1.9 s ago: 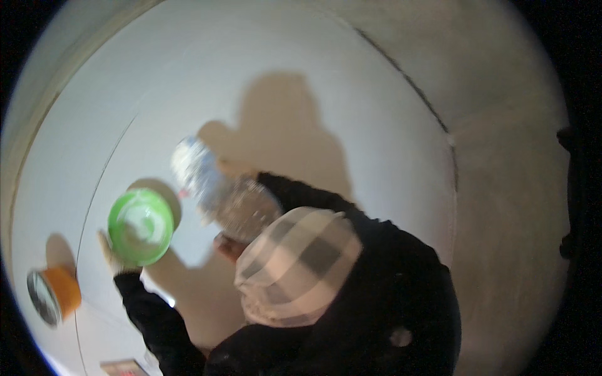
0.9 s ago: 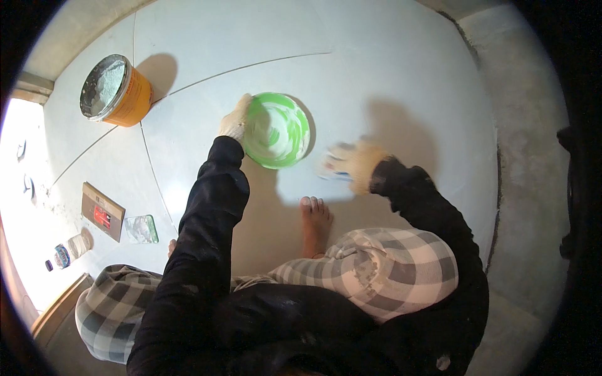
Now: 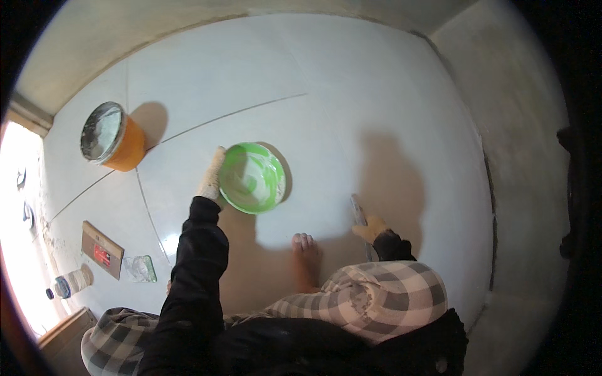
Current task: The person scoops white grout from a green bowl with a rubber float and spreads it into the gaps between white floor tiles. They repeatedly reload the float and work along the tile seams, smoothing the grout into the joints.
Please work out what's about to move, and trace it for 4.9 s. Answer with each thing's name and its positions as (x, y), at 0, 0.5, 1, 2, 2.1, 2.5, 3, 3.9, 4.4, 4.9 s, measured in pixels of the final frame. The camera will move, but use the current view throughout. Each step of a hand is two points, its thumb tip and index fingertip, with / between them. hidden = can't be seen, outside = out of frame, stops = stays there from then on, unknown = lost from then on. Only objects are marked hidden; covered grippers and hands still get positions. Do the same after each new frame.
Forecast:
green plastic bowl: (251, 178) (246, 192) (248, 193) (160, 119) (170, 138) (107, 104) (186, 72) (199, 52) (172, 78) (175, 80)
blue rubber flip-flop (grout float): (363, 227) (358, 223) (335, 237) (41, 193) (37, 130) (279, 12) (263, 101) (274, 112) (266, 106) (263, 114)
left hand: (215, 149)/(237, 153) (211, 155)/(230, 159) (213, 158)/(231, 161) (189, 136)/(191, 141) (182, 127)/(184, 132) (147, 123)/(160, 116) (142, 145)/(158, 136) (163, 139)/(174, 132) (186, 113)/(186, 116) (196, 90)/(199, 104)
right hand: (353, 229)/(357, 212) (342, 214)/(349, 192) (324, 241)/(326, 220) (57, 249)/(46, 222) (39, 141)/(33, 123) (254, 26)/(253, 11) (243, 97)/(236, 91) (262, 120)/(253, 97) (249, 113)/(234, 105) (235, 126)/(236, 123)

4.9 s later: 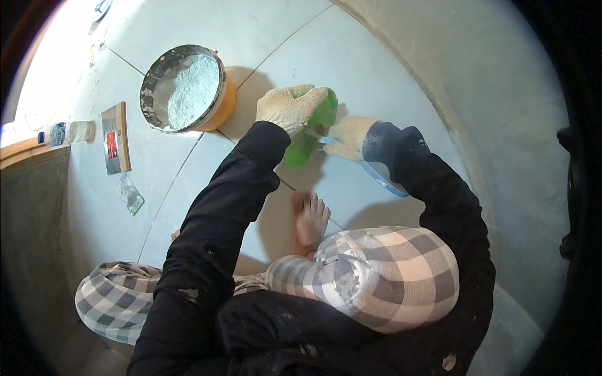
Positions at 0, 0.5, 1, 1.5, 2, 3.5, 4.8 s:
green plastic bowl: (309, 132) (287, 125) (285, 154) stops
blue rubber flip-flop (grout float): (360, 162) (372, 179) (406, 63) outside (395, 14) (447, 113) (448, 202)
left hand: (325, 92)/(314, 100) (247, 104)/(261, 105) (210, 145)/(181, 157) (224, 150)/(191, 163) (221, 157)/(188, 169) (212, 162)/(179, 175) (203, 156)/(180, 161)
right hand: (327, 150)/(331, 141) (384, 141)/(353, 147) (396, 25)/(390, 23) outside (393, 20)/(391, 12) (442, 103)/(442, 99) (446, 170)/(449, 163)

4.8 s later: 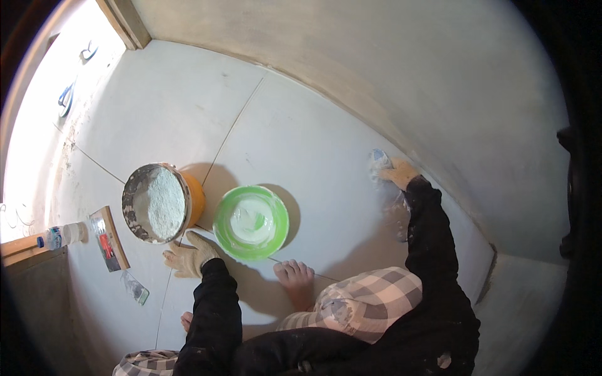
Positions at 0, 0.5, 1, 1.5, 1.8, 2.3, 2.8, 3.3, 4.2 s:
green plastic bowl: (251, 223) (270, 222) (278, 212) (257, 214) (256, 210) (253, 209) (254, 208) stops
blue rubber flip-flop (grout float): (391, 194) (354, 211) (352, 218) (329, 223) (349, 210) (305, 207) (348, 225) (338, 204) (328, 197)
left hand: (188, 233)/(171, 241) (223, 215)/(229, 212) (241, 190)/(256, 183) (222, 184)/(237, 186) (220, 182)/(236, 183) (217, 179)/(233, 176) (223, 179)/(240, 180) (222, 176)/(237, 176) (226, 174)/(239, 174)
right hand: (378, 171)/(379, 165) (353, 174)/(337, 174) (344, 186)/(329, 184) (309, 205)/(300, 196) (325, 191)/(326, 180) (307, 206)/(289, 189) (333, 216)/(323, 203) (321, 197)/(314, 178) (318, 195)/(308, 179)

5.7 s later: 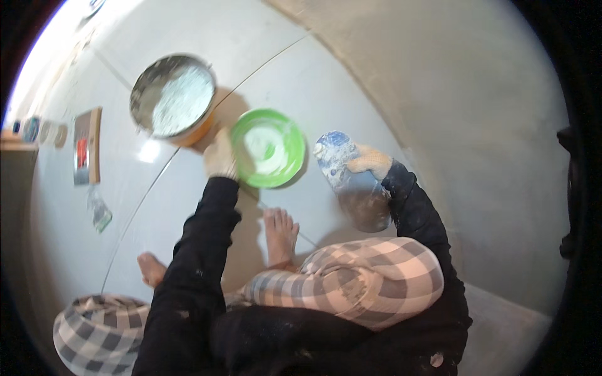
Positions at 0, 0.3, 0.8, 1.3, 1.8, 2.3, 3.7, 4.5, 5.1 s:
green plastic bowl: (267, 148) (281, 150) (281, 150) (281, 150) (281, 150) (281, 150) (274, 137) (270, 134) (264, 127)
blue rubber flip-flop (grout float): (352, 181) (385, 140) (395, 100) (400, 125) (378, 98) (410, 162) (361, 185) (316, 164) (338, 175)
left hand: (225, 131)/(227, 142) (215, 166)/(197, 151) (223, 167)/(202, 147) (222, 169)/(198, 148) (219, 167)/(195, 147) (215, 165)/(195, 144) (232, 124)/(232, 137) (233, 102)/(249, 109) (224, 96)/(246, 94)
right hand: (344, 166)/(323, 150) (378, 123)/(379, 105) (385, 93)/(384, 77) (392, 109)/(392, 104) (366, 88)/(366, 83) (412, 157)/(410, 157) (367, 159)/(354, 155) (314, 168)/(299, 150) (326, 170)/(323, 159)

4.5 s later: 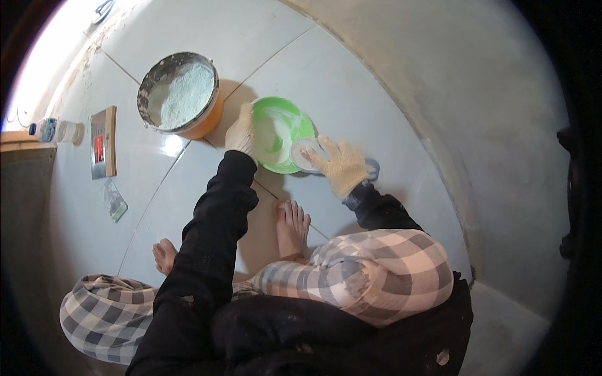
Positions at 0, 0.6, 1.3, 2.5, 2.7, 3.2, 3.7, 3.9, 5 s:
green plastic bowl: (281, 134) (274, 127) (286, 143) (294, 154) (295, 155) (290, 156) (294, 158) (294, 159) (278, 155)
blue rubber flip-flop (grout float): (331, 162) (358, 173) (357, 171) (335, 171) (336, 165) (352, 174) (349, 160) (325, 183) (337, 192)
left hand: (243, 105)/(262, 111) (235, 99)/(256, 95) (227, 119)/(246, 119) (278, 127)/(274, 126) (288, 124)/(282, 125) (277, 133)/(276, 127) (287, 125)/(282, 125) (285, 126)/(281, 128) (248, 125)/(262, 130)
right hand: (330, 166)/(312, 148) (344, 168)/(342, 156) (350, 156)/(355, 139) (332, 180)/(321, 159) (342, 167)/(326, 152) (341, 177)/(324, 168) (329, 165)/(321, 157) (326, 187)/(312, 180) (321, 183)/(308, 160)

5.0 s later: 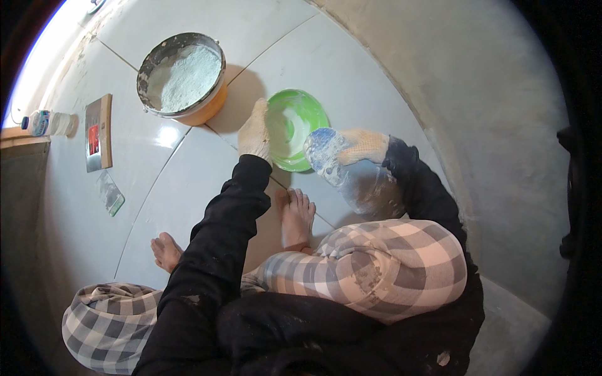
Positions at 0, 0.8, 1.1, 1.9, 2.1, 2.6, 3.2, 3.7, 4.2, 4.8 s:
green plastic bowl: (296, 131) (305, 128) (310, 133) (297, 129) (284, 128) (306, 127) stops
blue rubber flip-flop (grout float): (352, 172) (360, 172) (339, 135) (347, 185) (377, 162) (410, 104) (420, 119) (415, 124) (417, 112) (409, 103)
left hand: (260, 102)/(273, 109) (286, 104)/(278, 102) (297, 103)/(288, 101) (276, 106)/(273, 106) (228, 119)/(228, 121) (241, 158)/(222, 135) (241, 172)/(221, 142) (239, 168)/(218, 141) (238, 167)/(214, 141) (238, 163)/(217, 137)
right hand: (336, 162)/(321, 140) (363, 169)/(351, 156) (345, 140)/(331, 133) (340, 179)/(321, 167) (378, 148)/(368, 136) (406, 105)/(410, 86) (415, 114)/(417, 109) (391, 115)/(389, 103) (399, 99)/(398, 91) (389, 92)/(386, 94)

